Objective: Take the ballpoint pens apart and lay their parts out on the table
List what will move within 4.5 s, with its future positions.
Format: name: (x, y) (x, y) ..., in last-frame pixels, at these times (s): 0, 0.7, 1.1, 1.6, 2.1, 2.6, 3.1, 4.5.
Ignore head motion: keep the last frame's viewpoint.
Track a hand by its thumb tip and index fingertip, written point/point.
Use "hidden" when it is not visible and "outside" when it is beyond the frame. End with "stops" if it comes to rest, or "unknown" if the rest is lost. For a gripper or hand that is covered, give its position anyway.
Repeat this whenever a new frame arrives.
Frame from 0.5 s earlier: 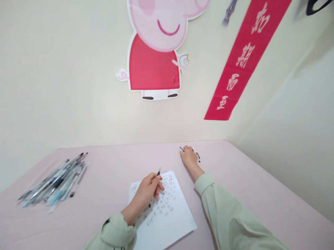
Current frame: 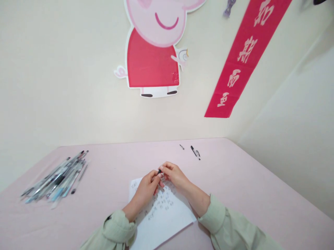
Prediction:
small metal pen tip cone: (161, 168) (164, 165) (165, 164) (165, 162) (166, 162) (184, 152) hidden (181, 152)
black ink refill: hidden hidden hidden hidden hidden (166, 162) (165, 161) (185, 155)
right hand: (159, 168)/(162, 172) (164, 164)/(163, 166) (165, 162)/(162, 163) (166, 162)/(163, 162) (167, 161)/(164, 161) (186, 153)/(186, 155) (176, 153)/(176, 157) (189, 160)/(189, 159)

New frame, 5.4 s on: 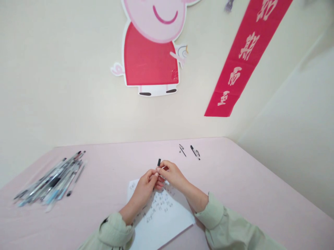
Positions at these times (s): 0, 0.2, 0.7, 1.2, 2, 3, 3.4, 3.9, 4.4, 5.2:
clear pen barrel with black grip: (158, 171) (180, 152) (186, 154) (186, 154) hidden (187, 158) stops
translucent white pen barrel: (77, 178) (77, 178) (77, 178) (77, 178) (77, 178) (79, 180) (157, 173) (156, 178) (155, 179) (143, 163)
black ink refill: hidden hidden hidden hidden hidden hidden (157, 172) (156, 174) (156, 176) (146, 164)
small black pen end plug: (68, 194) (68, 194) (68, 194) (68, 194) (68, 194) hidden hidden hidden (148, 202) hidden
left hand: (160, 172)/(161, 176) (160, 171)/(161, 175) (160, 171)/(162, 176) (161, 172)/(162, 177) (161, 173)/(162, 177) (81, 184)/(78, 186) (149, 183)/(147, 187) (160, 168)/(159, 181) (157, 168)/(162, 179) (141, 160)/(144, 161)
right hand: (158, 168)/(160, 170) (179, 150)/(179, 153) (188, 155)/(188, 156) (186, 156)/(186, 155) (184, 154)/(181, 152) (157, 178)/(153, 181) (162, 162)/(156, 165) (158, 166)/(155, 172) (166, 157)/(162, 161) (157, 167)/(155, 176)

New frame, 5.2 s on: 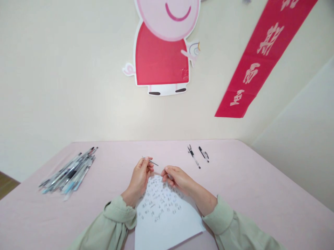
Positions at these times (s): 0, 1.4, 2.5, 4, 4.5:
black ink refill: (154, 163) (148, 163) (148, 163) (148, 162) (146, 161)
left hand: (149, 159)/(152, 160) (158, 163)/(160, 163) (158, 163)/(159, 163) (156, 162)/(158, 163) (154, 161)/(156, 164)
right hand: (164, 167)/(162, 176) (167, 164)/(167, 172) (166, 166)/(167, 169) stops

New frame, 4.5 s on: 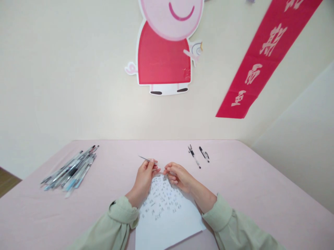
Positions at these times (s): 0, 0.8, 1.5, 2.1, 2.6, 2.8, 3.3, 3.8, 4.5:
translucent white pen barrel: (151, 162) (151, 161) (141, 159) (144, 158) (148, 158) (149, 158) (151, 159) (152, 159) (156, 160)
black ink refill: (147, 160) (151, 161) (180, 152) (179, 151) stops
left hand: (155, 160)/(156, 163) (154, 160)/(155, 164) (144, 156)/(146, 161) (150, 157)/(151, 162) (153, 158)/(155, 164) (154, 158)/(155, 164) (157, 160)/(157, 166) (158, 161)/(158, 167) (161, 163)/(162, 168)
right hand: (167, 169)/(167, 168) (165, 171)/(167, 172) (187, 157)/(185, 159) (186, 159)/(183, 154) (184, 159)/(184, 152) (181, 159)/(184, 152) (180, 159)/(182, 150) (181, 158)/(180, 155) (164, 170)/(163, 168)

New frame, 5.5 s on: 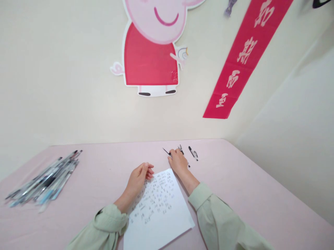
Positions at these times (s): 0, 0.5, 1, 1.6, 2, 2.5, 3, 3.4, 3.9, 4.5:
clear grey pen barrel: hidden hidden hidden hidden hidden hidden (52, 172) (105, 165) (153, 167) (153, 165)
black ink refill with clear end: hidden hidden hidden hidden hidden hidden hidden (105, 165) (153, 167) (151, 166)
small black pen clicker: hidden hidden hidden hidden hidden hidden hidden (116, 152) (162, 159) (162, 160)
left hand: (149, 163)/(153, 168) (150, 163)/(154, 168) (150, 163)/(154, 169) (150, 163)/(153, 169) (150, 163)/(153, 169) (146, 166)/(150, 170) (67, 179)/(63, 179) (104, 170)/(100, 173) (147, 174)/(147, 177) (145, 172)/(144, 175)
right hand: (170, 157)/(170, 153) (170, 156)/(170, 153) (171, 153)/(173, 151) (169, 157)/(172, 151) (168, 157)/(168, 150) (168, 156)/(167, 153) (169, 155)/(167, 153) (164, 155)/(161, 155) (163, 154)/(154, 159) (164, 154)/(159, 158)

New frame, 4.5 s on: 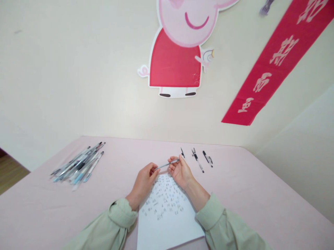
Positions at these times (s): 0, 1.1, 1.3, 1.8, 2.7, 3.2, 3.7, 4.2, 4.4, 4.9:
clear grey pen barrel: (168, 164) (168, 165) (166, 167) (166, 166) (166, 166) (179, 159) (179, 156) (176, 159) (170, 164) (166, 159)
black ink refill with clear end: (165, 165) (166, 166) (164, 168) (164, 167) (164, 167) (165, 164) (153, 153) stops
small black pen clicker: (177, 160) (176, 161) (174, 163) (174, 162) (174, 162) (185, 158) (178, 158) (161, 159) (161, 159) (157, 160)
left hand: (159, 170)/(159, 172) (159, 168)/(159, 180) (163, 171)/(160, 174) (160, 167)/(160, 177) (162, 172)/(164, 175) (157, 165)/(157, 174) (153, 162)/(152, 165) stops
right hand: (179, 155)/(174, 158) (178, 154)/(173, 159) (176, 155)/(170, 161) (175, 155)/(169, 161) (176, 155)/(170, 160) (187, 154)/(181, 155) (185, 152)/(179, 150) (177, 155)/(173, 154) (167, 165)/(164, 163) (163, 160)/(161, 157)

